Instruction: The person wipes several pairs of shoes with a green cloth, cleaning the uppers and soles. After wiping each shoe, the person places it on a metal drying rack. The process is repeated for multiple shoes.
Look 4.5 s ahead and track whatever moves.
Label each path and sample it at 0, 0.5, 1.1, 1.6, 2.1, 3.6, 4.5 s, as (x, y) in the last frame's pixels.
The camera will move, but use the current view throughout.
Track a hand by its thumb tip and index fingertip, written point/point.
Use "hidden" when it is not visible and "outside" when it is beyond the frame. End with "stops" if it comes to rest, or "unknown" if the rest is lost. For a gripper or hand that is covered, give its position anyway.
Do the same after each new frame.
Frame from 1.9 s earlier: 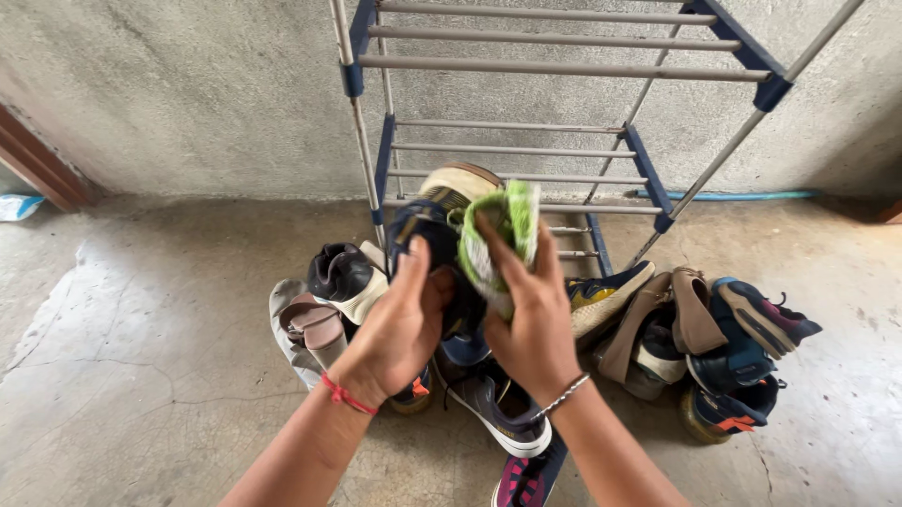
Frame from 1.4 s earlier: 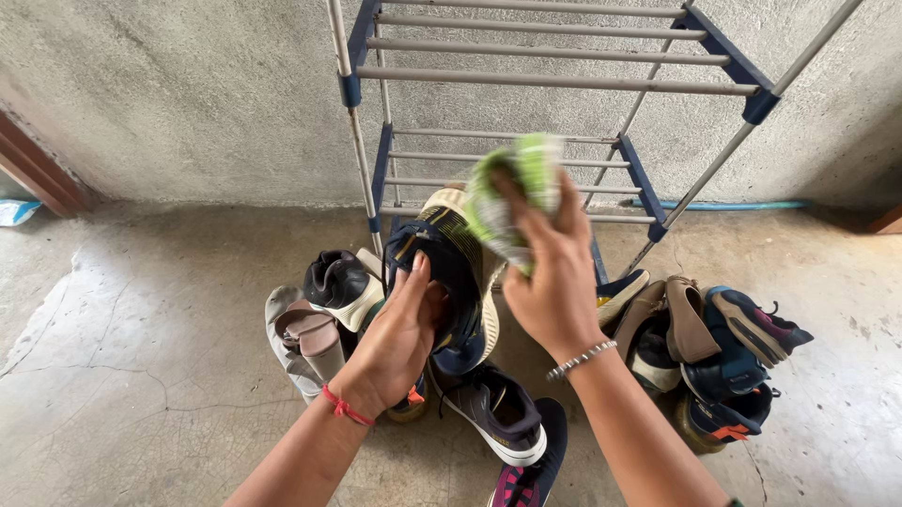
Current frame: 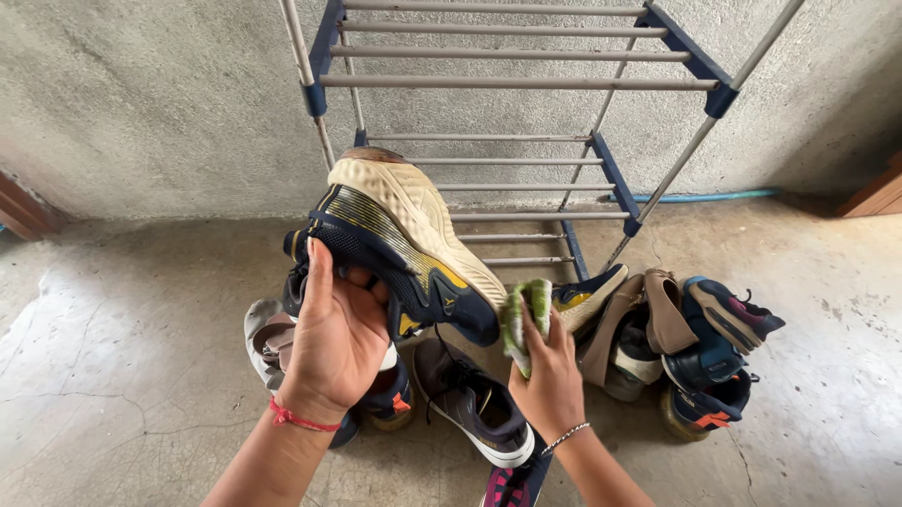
green and white cloth: (527, 318) (575, 275) (518, 286) (524, 224) (552, 194) (657, 107) (661, 203)
navy and yellow sneaker with cream sole: (402, 246) (439, 277) (458, 278) (478, 276) (497, 271) (593, 52) (614, 29)
left hand: (313, 249)/(365, 233) (298, 246)/(360, 237) (473, 347)/(473, 316) (476, 371)/(477, 334) (449, 374)/(472, 344) (673, 61)/(671, 11) (687, 56)/outside
right hand: (522, 361)/(520, 307) (573, 269)/(558, 266) (539, 309)/(539, 277) (549, 276)/(533, 244) (590, 246)/(532, 206) (676, 156)/(658, 112) (668, 248)/(667, 198)

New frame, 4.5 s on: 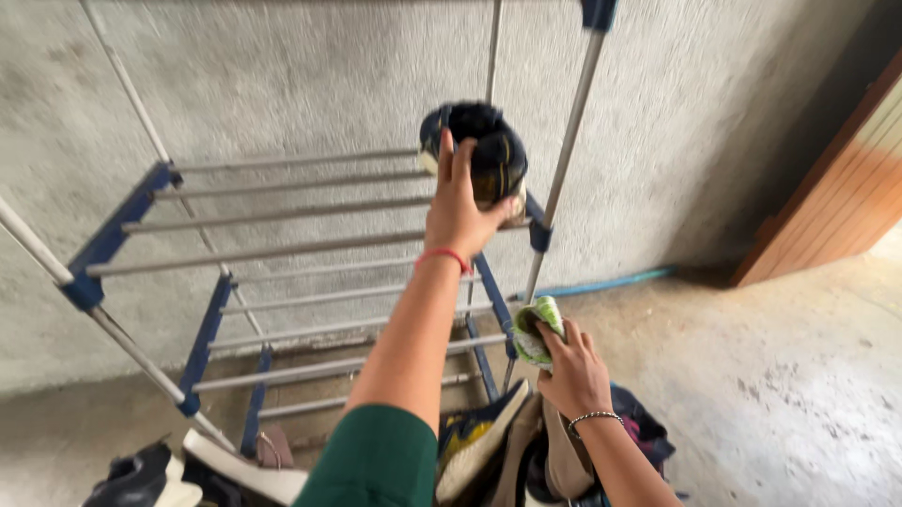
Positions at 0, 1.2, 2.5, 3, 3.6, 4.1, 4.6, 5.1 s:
green and white cloth: (536, 328) (552, 416) (547, 417) (549, 424) (528, 416) (491, 361) (438, 342) (279, 431)
navy and yellow sneaker with cream sole: (476, 155) hidden hidden (465, 193) stops
navy and yellow sneaker with cream sole: (479, 439) (479, 439) (480, 449) (436, 472) (417, 466) (362, 386) (266, 439) (219, 499)
left hand: (514, 201)/(468, 140) (447, 470)/(426, 446) (478, 460)/(458, 466) (430, 457)/(421, 452) outside (295, 502)/(289, 451) outside/(176, 480) outside
right hand: (549, 376)/(540, 323) (553, 450)/(556, 427) (550, 451)/(553, 431) (552, 457)/(553, 438) (519, 451)/(535, 404) (457, 387)/(470, 365) (411, 353)/(424, 343) (270, 488)/(268, 408)

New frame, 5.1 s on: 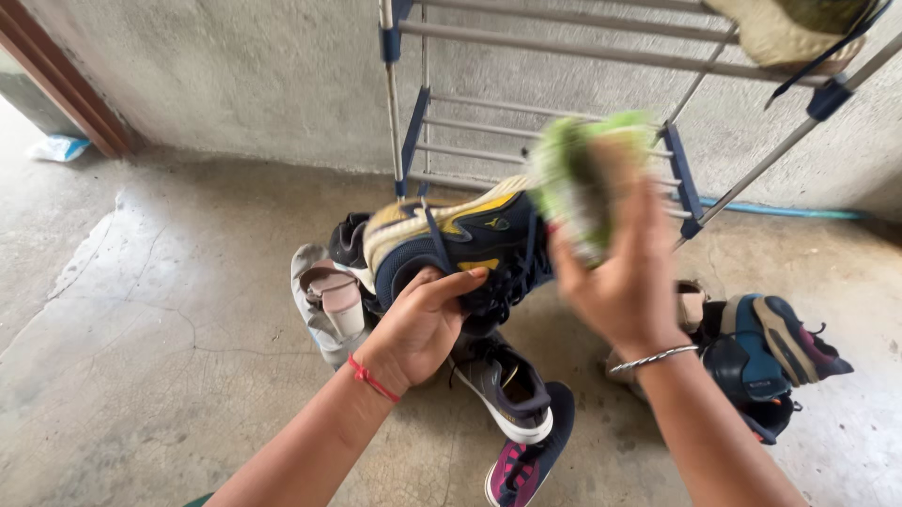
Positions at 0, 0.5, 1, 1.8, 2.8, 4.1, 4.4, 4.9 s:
green and white cloth: (589, 183) (575, 192) (557, 206) (461, 228) (484, 247) (447, 179) (483, 223) (503, 241)
navy and yellow sneaker with cream sole: (465, 251) (456, 244) (450, 244) (407, 240) (417, 243) (428, 248) (425, 244) (418, 230)
left hand: (475, 272)/(488, 266) (475, 288)/(484, 260) (488, 296)/(487, 257) (483, 304)/(477, 286) (460, 297)/(458, 291) (462, 301)/(459, 296) (457, 297)/(451, 295) (454, 291)/(452, 284)
right hand: (562, 231)/(588, 159) (579, 236)/(551, 187) (562, 257)/(536, 199) (512, 287)/(448, 240) (512, 289)/(462, 242) (478, 225)/(427, 175) (502, 269)/(460, 210) (534, 280)/(488, 215)

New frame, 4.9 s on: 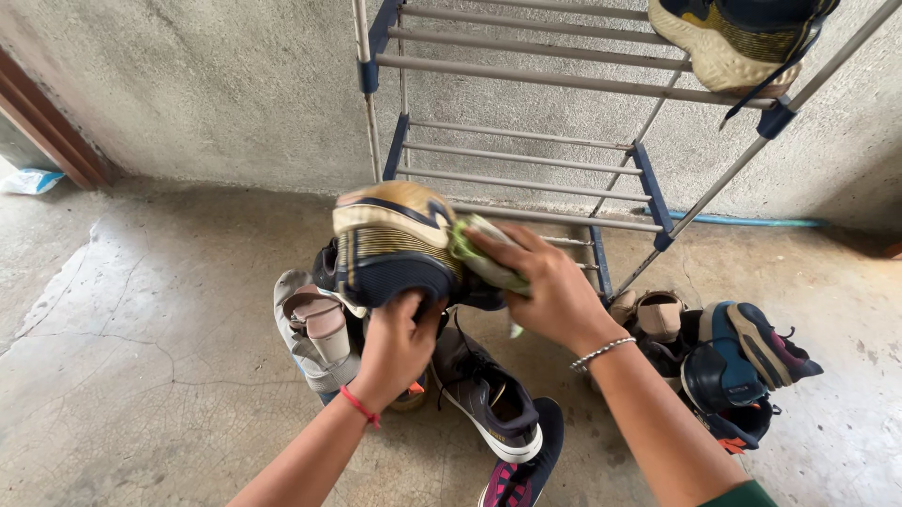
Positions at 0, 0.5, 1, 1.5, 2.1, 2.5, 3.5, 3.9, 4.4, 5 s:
green and white cloth: (488, 255) (482, 247) (458, 258) (474, 272) (444, 275) (495, 267) (469, 279) (470, 262) (472, 234) (488, 254)
navy and yellow sneaker with cream sole: (404, 248) (406, 245) (407, 249) (413, 246) (471, 276) (431, 278) (430, 275) (412, 275) (399, 265) (404, 269)
left hand: (442, 305)/(440, 299) (451, 304)/(447, 301) (462, 311)/(458, 303) (467, 312)/(462, 304) (459, 305)/(465, 289) (442, 288)/(449, 264) (431, 313)/(438, 298) (438, 322)/(439, 296) (435, 320)/(439, 316) (436, 319)/(444, 306)
right hand: (518, 292)/(472, 231) (514, 284)/(470, 224) (495, 308)/(450, 246) (507, 304)/(466, 252) (488, 318)/(434, 266) (511, 308)/(481, 255) (496, 311)/(461, 266) (501, 303)/(471, 256) (502, 279)/(470, 227) (518, 295)/(483, 243)

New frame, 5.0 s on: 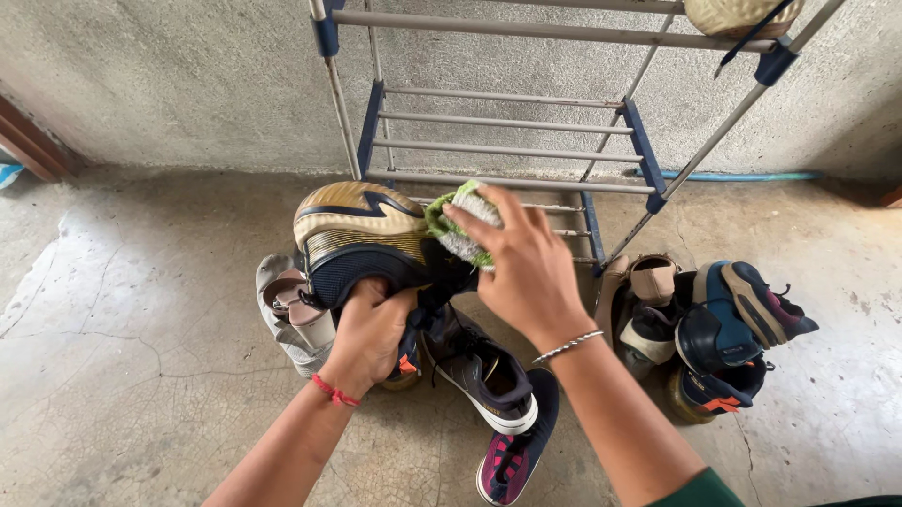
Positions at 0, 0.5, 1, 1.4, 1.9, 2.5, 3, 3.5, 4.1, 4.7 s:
green and white cloth: (465, 225) (498, 222) (528, 227) (510, 236) (510, 239) (558, 224) (563, 240) (537, 223) (520, 237) (479, 265)
navy and yellow sneaker with cream sole: (378, 245) (423, 259) (438, 270) (427, 259) (427, 255) (435, 252) (410, 244) (411, 244) (409, 251) (418, 249)
left hand: (415, 296)/(422, 282) (422, 294)/(426, 279) (426, 285)/(434, 274) (418, 269)/(431, 264) (421, 270)/(426, 261) (437, 280)/(443, 266) (419, 275)/(421, 252) (414, 271)/(413, 245) (419, 267)/(423, 250) (432, 266)/(424, 245)
right hand: (499, 266)/(459, 214) (529, 268)/(495, 207) (544, 276)/(522, 211) (534, 273)/(493, 217) (537, 275)/(495, 226) (558, 268)/(545, 203) (574, 275)/(556, 211) (548, 272)/(529, 207) (523, 290)/(510, 227) (499, 302)/(474, 243)

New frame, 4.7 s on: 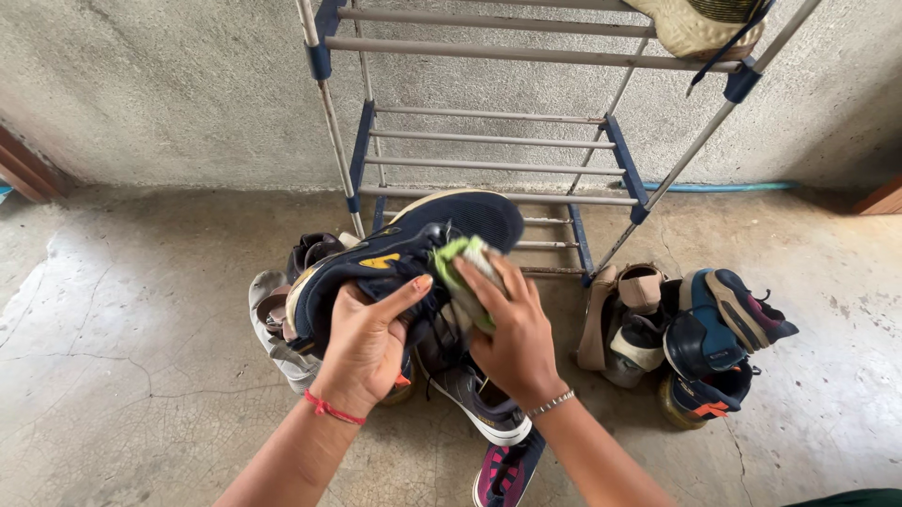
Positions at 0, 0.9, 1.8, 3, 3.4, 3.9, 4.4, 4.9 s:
green and white cloth: (467, 279) (569, 236) (483, 194) (529, 178) (525, 239) (504, 265) (480, 291) (481, 289)
navy and yellow sneaker with cream sole: (406, 265) (445, 252) (413, 254) (425, 253) (417, 237) (426, 250) (428, 248) (441, 247)
left hand: (420, 281)/(411, 260) (463, 316)/(450, 277) (441, 322)/(424, 269) (425, 322)/(420, 266) (416, 297)/(413, 245) (410, 276)/(415, 244) (387, 273)/(394, 258) (397, 280)/(404, 266)
right hand: (487, 315)/(461, 257) (535, 246)/(576, 209) (498, 242)/(496, 168) (540, 232)/(522, 165) (523, 277)/(526, 210) (505, 298)/(504, 233) (489, 321)/(476, 256) (487, 327)/(475, 263)

